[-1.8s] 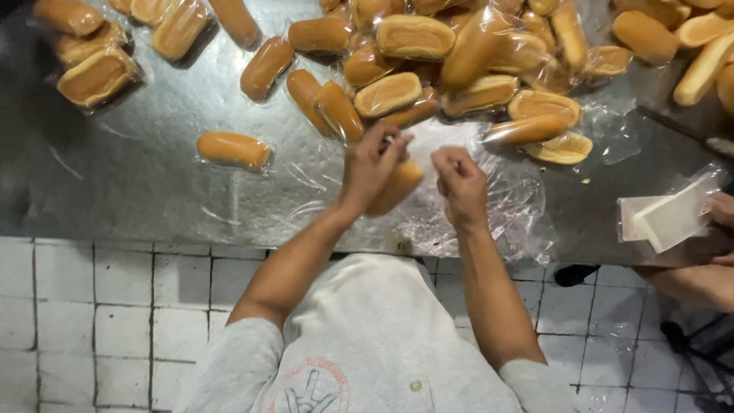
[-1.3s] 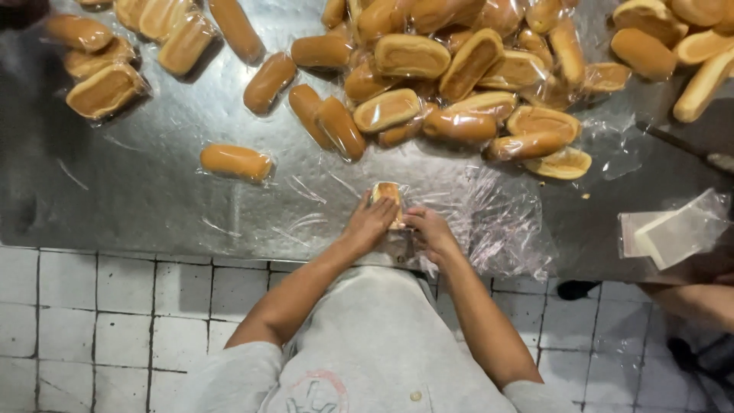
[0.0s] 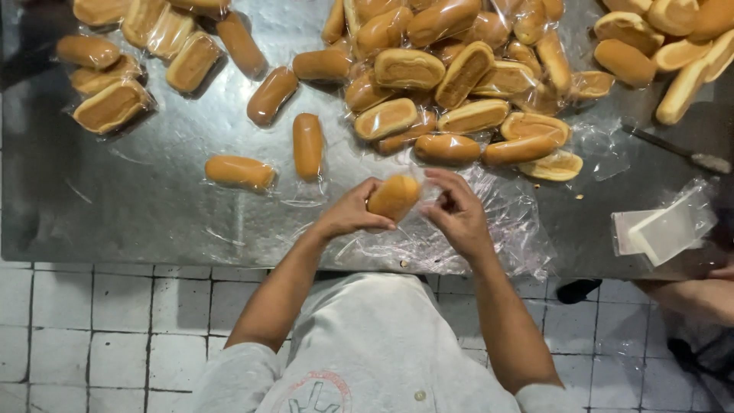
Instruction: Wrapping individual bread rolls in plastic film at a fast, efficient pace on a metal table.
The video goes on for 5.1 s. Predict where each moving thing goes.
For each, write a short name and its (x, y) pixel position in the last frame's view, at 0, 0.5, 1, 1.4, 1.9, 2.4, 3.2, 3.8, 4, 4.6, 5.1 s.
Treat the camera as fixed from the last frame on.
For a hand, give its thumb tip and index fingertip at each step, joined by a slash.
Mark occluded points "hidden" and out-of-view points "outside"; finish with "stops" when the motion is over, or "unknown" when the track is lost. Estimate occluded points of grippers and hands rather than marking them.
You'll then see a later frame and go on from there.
golden bread roll in clear wrapper: (393, 197) (422, 213) (420, 200) (416, 200) (399, 202) (388, 210) hidden hidden hidden hidden hidden
golden bread roll in clear wrapper: (307, 145) (307, 145) (307, 145) (307, 145) (307, 145) (307, 145) (345, 139) (390, 157) (433, 219) (442, 165) (413, 178)
left hand: (390, 229)/(387, 192) (412, 205)/(414, 195) (421, 205)/(416, 206) (413, 211)/(414, 200) (414, 158)/(409, 162) (391, 242)/(390, 213) (346, 141)/(345, 135) (387, 205)/(391, 198) (422, 240)/(429, 185) (428, 200)/(423, 202) (409, 195)/(408, 193)
right hand: (419, 215)/(431, 178) (442, 212)/(439, 209) (429, 209)/(434, 205) (410, 226)/(422, 225) (439, 180)/(439, 179) (402, 224)/(405, 224) (385, 209)/(406, 187) (408, 183)/(407, 179) (440, 219)/(436, 216) (438, 205)/(440, 200) (518, 194)/(507, 201)

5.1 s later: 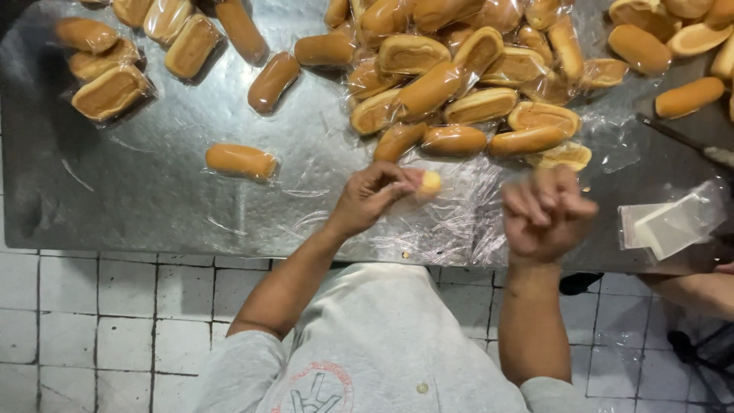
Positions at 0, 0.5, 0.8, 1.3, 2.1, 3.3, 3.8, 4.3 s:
golden bread roll in clear wrapper: (424, 184) (390, 186) (421, 213) (409, 199) (364, 184) (371, 184) hidden hidden
golden bread roll in clear wrapper: (241, 161) (241, 161) (241, 161) (241, 161) (241, 161) (241, 161) (250, 162) (304, 82)
left hand: (413, 189)/(412, 187) (427, 200)/(429, 193) (417, 187)/(416, 187) (417, 194)/(419, 186) (415, 196)/(418, 186) (365, 193)/(365, 180) (274, 175)/(254, 156) (298, 100)/(274, 90)
right hand: (525, 189)/(514, 196) (425, 215)/(433, 211) (527, 186)/(525, 186) (428, 206)/(437, 206) (414, 206)/(424, 202) (412, 197)/(414, 195) (508, 247)/(482, 232) (440, 151)/(456, 141)

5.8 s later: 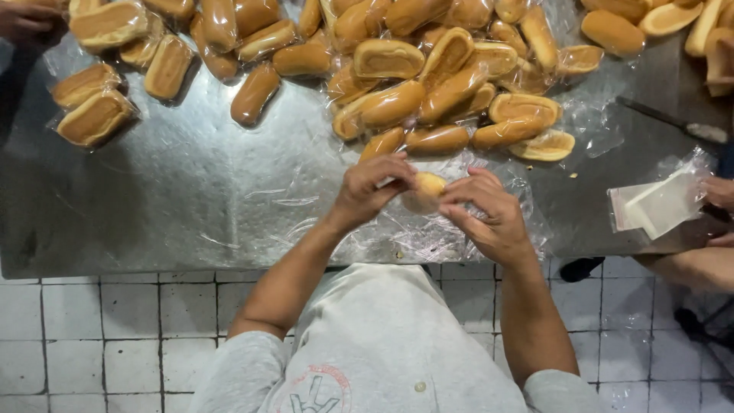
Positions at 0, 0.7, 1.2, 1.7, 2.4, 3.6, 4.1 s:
golden bread roll in clear wrapper: (424, 192) (421, 196) (411, 196) (401, 199) hidden hidden hidden
golden bread roll in clear wrapper: (453, 93) (453, 93) (453, 93) (453, 93) (475, 104) (429, 210) (407, 189)
left hand: (416, 188)/(414, 183) (415, 203)/(413, 198) (428, 149)/(427, 148) (394, 216)/(399, 196) (432, 126)/(429, 123) (415, 210)/(414, 208) (404, 193)/(399, 193)
right hand: (442, 207)/(441, 202) (433, 213)/(438, 213) (458, 166)/(457, 164) (417, 213)/(424, 214) (457, 232)/(458, 232) (415, 226)/(422, 227) (410, 198)/(412, 193)

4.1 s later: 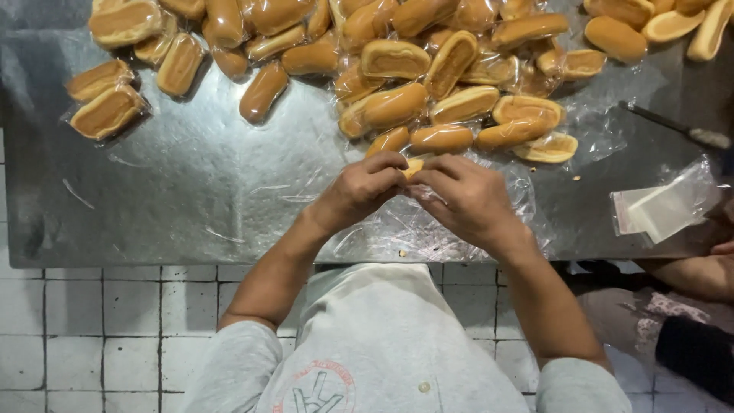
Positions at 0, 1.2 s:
golden bread roll in clear wrapper: (411, 170) (336, 213)
left hand: (406, 184)/(402, 184) (338, 233)/(326, 215)
right hand: (413, 188)/(415, 183) (359, 227)/(361, 227)

